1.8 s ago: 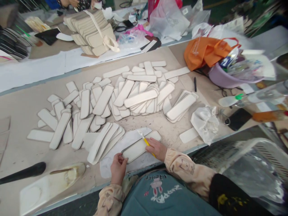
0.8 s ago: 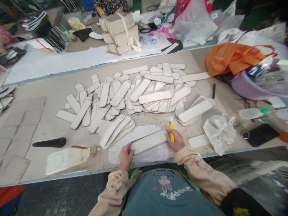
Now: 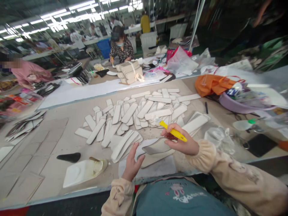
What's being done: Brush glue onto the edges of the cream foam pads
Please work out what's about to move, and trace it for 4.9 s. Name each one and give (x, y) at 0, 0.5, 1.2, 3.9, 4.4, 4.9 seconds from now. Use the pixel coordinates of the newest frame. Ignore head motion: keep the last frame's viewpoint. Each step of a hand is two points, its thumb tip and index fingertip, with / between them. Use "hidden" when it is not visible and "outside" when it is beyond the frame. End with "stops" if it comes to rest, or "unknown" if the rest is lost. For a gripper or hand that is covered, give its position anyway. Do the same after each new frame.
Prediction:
yellow-handled glue brush: (172, 131) (177, 95) (170, 101) (229, 139) (166, 159) (150, 162)
cream rounded pad with dark edge: (157, 146) (159, 138) (158, 140) (183, 101) stops
left hand: (143, 156)/(139, 144) (156, 148)/(162, 145) (154, 152)/(159, 149) unknown
right hand: (166, 142)/(169, 133) (165, 109)/(171, 96) (158, 113)/(164, 103) (224, 139)/(219, 139) (166, 161)/(166, 165) (148, 163)/(149, 167)

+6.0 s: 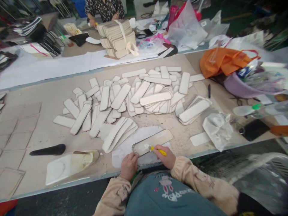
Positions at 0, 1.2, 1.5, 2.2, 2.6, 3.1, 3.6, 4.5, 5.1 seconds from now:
yellow-handled glue brush: (156, 150) (178, 141) (158, 152) (155, 153) (178, 142) (179, 133) (180, 136) (183, 134) (175, 132)
thin cream foam strip: hidden hidden hidden hidden hidden (116, 133) (112, 134) (154, 156) (154, 143)
left hand: (136, 159)/(139, 155) (136, 158)/(139, 155) (136, 158)/(139, 155) (136, 158)/(139, 155) (137, 157)/(139, 156) (134, 154)/(135, 155) (109, 143)/(110, 141) (141, 163)/(141, 168) (142, 150)/(140, 147)
right hand: (155, 150)/(155, 154) (174, 141)/(174, 143) (156, 155)/(157, 156) (154, 154)/(154, 157) (176, 143)/(175, 146) (173, 137)/(174, 134) (177, 141)/(176, 138) (178, 142)/(181, 137) (170, 136)/(171, 134)

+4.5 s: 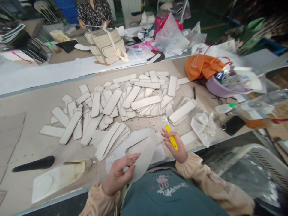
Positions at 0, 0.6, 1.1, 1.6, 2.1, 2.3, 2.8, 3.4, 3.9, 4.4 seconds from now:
yellow-handled glue brush: (171, 134) (165, 133) (163, 130) (163, 130) (163, 130) (165, 129) (164, 129) (165, 130) (177, 112) (196, 97)
cream rounded pad with dark edge: (140, 146) (140, 146) (140, 146) (140, 146) (140, 146) (140, 146) (140, 146) (145, 144) (152, 141) (173, 145)
thin cream foam strip: (144, 158) (146, 145) (146, 145) (145, 145) (146, 145) (146, 145) (146, 145) (145, 145) (151, 140) (168, 141)
left hand: (132, 166)/(132, 171) (135, 154)/(133, 151) (134, 150)/(131, 151) (130, 153)/(127, 147) (131, 152)/(130, 149) (131, 152)/(130, 149) (131, 152)/(131, 149) (130, 153)/(130, 147) (151, 143)/(153, 142) (165, 147)/(175, 143)
right hand: (167, 142)/(169, 137) (161, 137)/(162, 135) (159, 135)/(160, 133) (159, 135)/(160, 133) (159, 134)/(160, 132) (160, 134)/(162, 131) (160, 134)/(162, 132) (159, 136)/(162, 133) (164, 126)/(171, 114) (178, 109)/(187, 100)

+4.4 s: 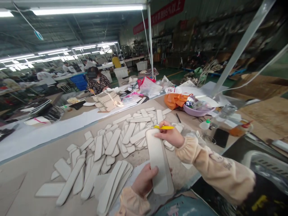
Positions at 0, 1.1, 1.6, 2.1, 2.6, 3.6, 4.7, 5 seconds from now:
yellow-handled glue brush: (164, 127) (167, 122) (169, 119) (176, 117) (179, 115) (181, 115) (162, 156) (162, 160)
cream rounded pad with dark edge: (159, 162) (164, 153) (168, 148) (174, 146) (178, 145) (178, 143) (152, 178) (152, 177)
thin cream foam strip: (159, 162) (165, 153) (168, 148) (175, 145) (179, 144) (179, 143) (152, 177) (152, 176)
left hand: (157, 166)/(166, 163) (166, 165)/(170, 164) (176, 163)/(173, 158) (180, 160)/(179, 158) (185, 159)/(183, 157) (184, 160)/(182, 158) (142, 192)/(140, 193) (147, 190)/(140, 181)
right hand: (156, 136)/(161, 129) (161, 127)/(164, 123) (164, 125)/(166, 120) (171, 123)/(173, 118) (174, 120)/(176, 116) (175, 119)/(177, 116) (163, 162)/(162, 159) (162, 165)/(161, 163)

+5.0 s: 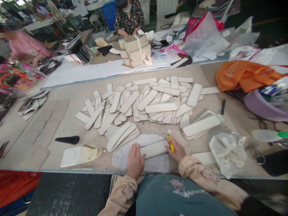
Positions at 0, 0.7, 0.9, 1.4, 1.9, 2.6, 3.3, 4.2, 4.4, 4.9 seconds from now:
yellow-handled glue brush: (171, 142) (170, 144) (172, 144) (170, 148) (172, 88) (166, 107) (176, 138) (142, 158) (148, 156) (160, 155)
cream rounded pad with dark edge: (154, 149) (152, 150) (152, 150) (150, 153) (152, 133) (135, 131) (128, 100) (130, 104) stops
thin cream foam strip: (154, 149) (152, 150) (152, 150) (150, 153) (152, 133) (135, 131) (128, 100) (130, 104) stops
left hand: (145, 156)/(142, 146) (138, 159)/(140, 151) (138, 154)/(139, 147) (143, 157)/(142, 141) (147, 138)/(153, 136) (133, 132)/(137, 128) (124, 105)/(122, 103) (133, 162)/(138, 160) stops
right hand: (169, 146)/(169, 144) (168, 148)/(167, 147) (170, 148)/(168, 147) (167, 151)/(168, 151) (160, 99)/(167, 90) (159, 110)/(163, 108) (170, 139)/(172, 139) (140, 160)/(140, 162) (147, 156)/(146, 158) (158, 160)/(158, 160)

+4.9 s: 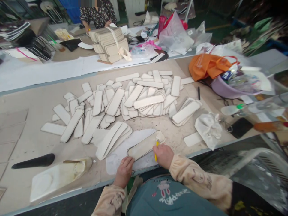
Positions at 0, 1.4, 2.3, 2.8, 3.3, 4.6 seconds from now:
yellow-handled glue brush: (157, 148) (155, 150) (164, 145) (159, 148) (162, 150) (175, 134)
thin cream foam strip: (108, 140) (108, 140) (108, 140) (108, 140) (108, 140) (143, 152)
right hand: (157, 153)/(156, 152) (153, 153)/(152, 156) (162, 146)/(161, 147) (158, 149)/(157, 151) (161, 152)/(158, 152) (171, 140)/(171, 136)

